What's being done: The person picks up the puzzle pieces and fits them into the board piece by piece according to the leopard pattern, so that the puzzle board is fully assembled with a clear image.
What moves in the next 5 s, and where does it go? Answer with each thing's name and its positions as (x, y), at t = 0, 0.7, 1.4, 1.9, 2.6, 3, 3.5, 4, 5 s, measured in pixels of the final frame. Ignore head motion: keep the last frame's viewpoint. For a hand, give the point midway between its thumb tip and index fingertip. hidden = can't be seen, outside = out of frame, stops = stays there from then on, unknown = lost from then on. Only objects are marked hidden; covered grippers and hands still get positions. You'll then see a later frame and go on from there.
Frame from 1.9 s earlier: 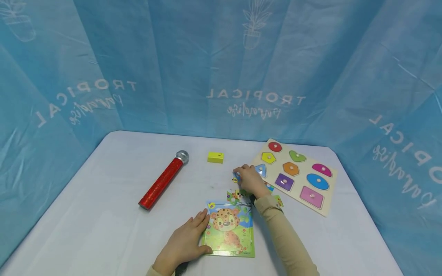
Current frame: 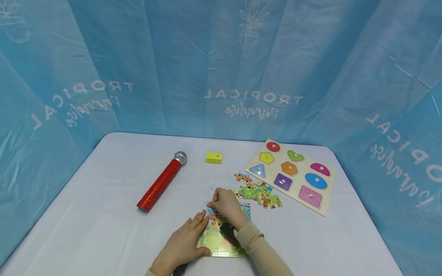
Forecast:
jigsaw piece with spotted leopard forehead: (242, 179) (240, 181) (224, 216) stops
jigsaw piece with leopard cheek and flowers: (238, 195) (238, 195) (238, 195) (238, 195) (233, 195) (233, 194) (221, 220) (213, 228) (212, 228)
right hand: (207, 203) (236, 178) (222, 206) (220, 208) (228, 191) (229, 191) (215, 210) (210, 222) (240, 193)

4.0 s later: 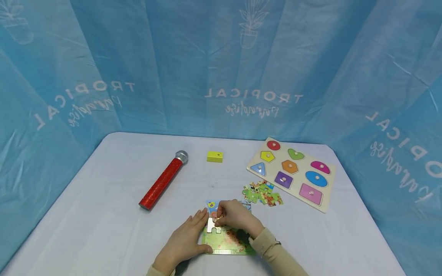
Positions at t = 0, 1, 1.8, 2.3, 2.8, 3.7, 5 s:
green grass corner jigsaw piece: (251, 195) (248, 192) (245, 207) (232, 226) (218, 236) (212, 239) (212, 239)
jigsaw piece with leopard nose: (252, 187) (252, 187) (252, 187) (252, 187) (252, 187) (252, 187) (240, 201)
right hand: (212, 220) (241, 191) (238, 197) (220, 214) (210, 225) (222, 207) (234, 198)

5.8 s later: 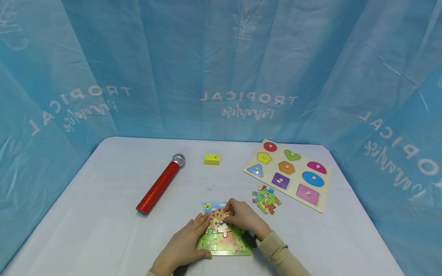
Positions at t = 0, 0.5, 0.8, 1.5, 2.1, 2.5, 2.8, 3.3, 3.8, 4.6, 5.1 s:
green and blue edge jigsaw piece: (262, 196) (262, 196) (262, 196) (264, 193) (268, 198) (246, 215) (238, 221) (238, 225) stops
right hand: (220, 215) (221, 219) (221, 216) (259, 190) (263, 197) (242, 209) (230, 218) (229, 218) (245, 201) (254, 198) (251, 193)

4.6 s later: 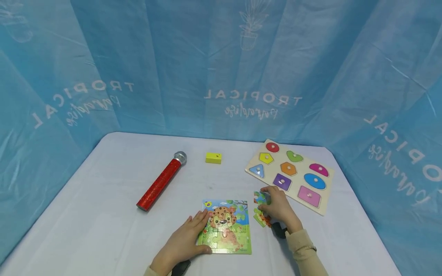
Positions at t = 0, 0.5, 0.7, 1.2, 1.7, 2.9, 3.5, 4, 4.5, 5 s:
blue corner jigsaw piece with leaves: (260, 198) (259, 197) (251, 200) (240, 210) stops
green corner jigsaw piece with leopard tail: (275, 204) (275, 204) (275, 204) (275, 204) (275, 204) (285, 218) (244, 238) (241, 240) stops
right hand: (255, 198) (252, 193) (244, 197) (233, 205) (233, 204) (276, 215) (241, 226) (236, 232) (234, 233) (257, 215)

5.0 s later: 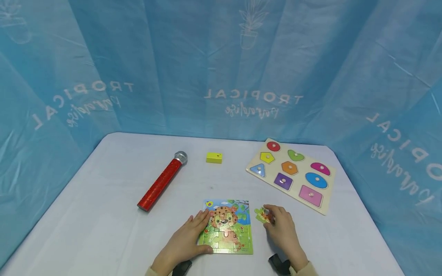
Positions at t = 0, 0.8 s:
jigsaw piece with leopard body and grass: (263, 215) (225, 238)
right hand: (258, 214) (223, 232)

